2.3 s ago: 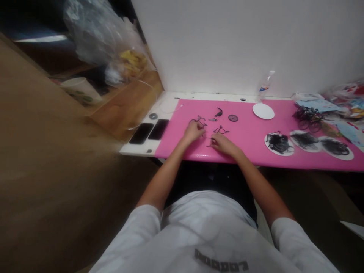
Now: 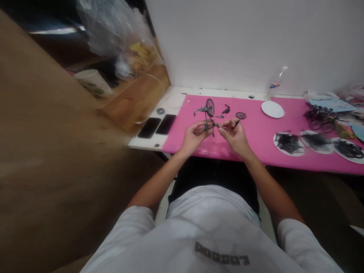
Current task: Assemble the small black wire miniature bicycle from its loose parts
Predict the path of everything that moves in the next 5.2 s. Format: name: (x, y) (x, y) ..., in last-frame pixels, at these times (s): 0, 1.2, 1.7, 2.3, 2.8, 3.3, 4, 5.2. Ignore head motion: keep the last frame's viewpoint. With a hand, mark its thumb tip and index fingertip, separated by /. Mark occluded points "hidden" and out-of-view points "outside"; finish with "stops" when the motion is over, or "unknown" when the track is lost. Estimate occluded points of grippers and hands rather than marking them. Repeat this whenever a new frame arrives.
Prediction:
small black screwdriver: (237, 123) (234, 123) (233, 124) (231, 125) (230, 126) (229, 126) (222, 126) (222, 128)
right hand: (219, 129)/(232, 127) (214, 131)/(229, 130) (214, 131)/(228, 132) (214, 132)/(227, 133) (214, 132)/(227, 133) (213, 132)/(227, 132) (220, 126)/(221, 127) (219, 127)/(222, 130)

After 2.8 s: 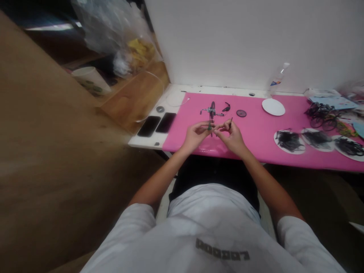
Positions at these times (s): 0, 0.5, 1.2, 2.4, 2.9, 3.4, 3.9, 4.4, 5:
small black screwdriver: (230, 124) (229, 124) (222, 124) (223, 126) (222, 126) (222, 129) stops
right hand: (214, 130)/(227, 131) (214, 131)/(227, 131) (221, 124)/(221, 125) (219, 125)/(222, 128) (219, 125)/(222, 128) (221, 124)/(225, 135) (217, 128)/(221, 131) stops

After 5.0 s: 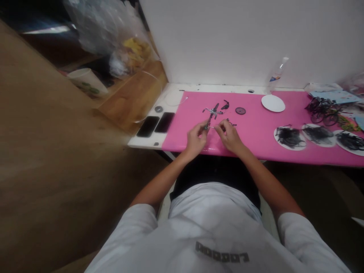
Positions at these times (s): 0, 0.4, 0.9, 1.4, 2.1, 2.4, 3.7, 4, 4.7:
miniature black wire bicycle frame with wheel: (211, 118) (211, 118) (211, 118) (212, 119) (204, 118) (203, 121) (207, 123) stops
left hand: (208, 128)/(210, 122) (207, 128)/(210, 123) (209, 128)/(210, 122) (208, 130)/(210, 123) (202, 123)/(200, 125) (202, 123)/(199, 126) (211, 133)/(204, 128) stops

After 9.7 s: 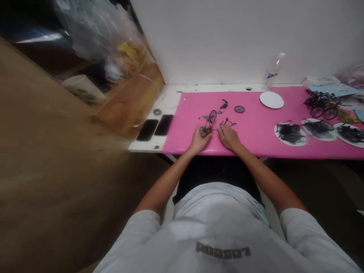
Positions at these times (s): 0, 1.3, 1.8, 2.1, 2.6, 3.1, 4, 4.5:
miniature black wire bicycle frame with wheel: (208, 123) (209, 123) (209, 123) (209, 122) (203, 122) (200, 121) stops
left hand: (212, 134)/(206, 129) (213, 135)/(205, 129) (214, 135)/(206, 129) (214, 135)/(205, 129) (212, 132)/(201, 129) (207, 128)/(199, 128) stops
right hand: (218, 128)/(218, 133) (218, 129)/(219, 131) (218, 130)/(219, 131) (218, 130)/(219, 131) (220, 127)/(221, 129) (216, 133)/(216, 133) (216, 134)/(216, 133) (224, 129)/(224, 125)

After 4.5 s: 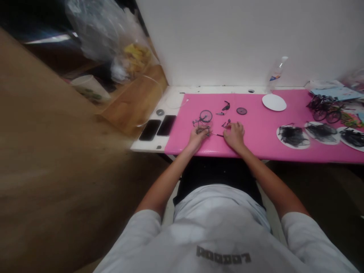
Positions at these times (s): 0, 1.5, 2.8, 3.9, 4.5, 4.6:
miniature black wire bicycle frame with wheel: (202, 123) (203, 123) (204, 123) (209, 125) stops
small black wire bicycle rack piece: (226, 126) (224, 127) (225, 127) (216, 132) stops
left hand: (209, 130)/(203, 129) (210, 130)/(203, 129) (211, 130)/(204, 129) (215, 134)/(206, 133) stops
right hand: (225, 131)/(226, 127) (226, 131)/(225, 126) (225, 126)/(225, 126) (215, 131)/(218, 131) stops

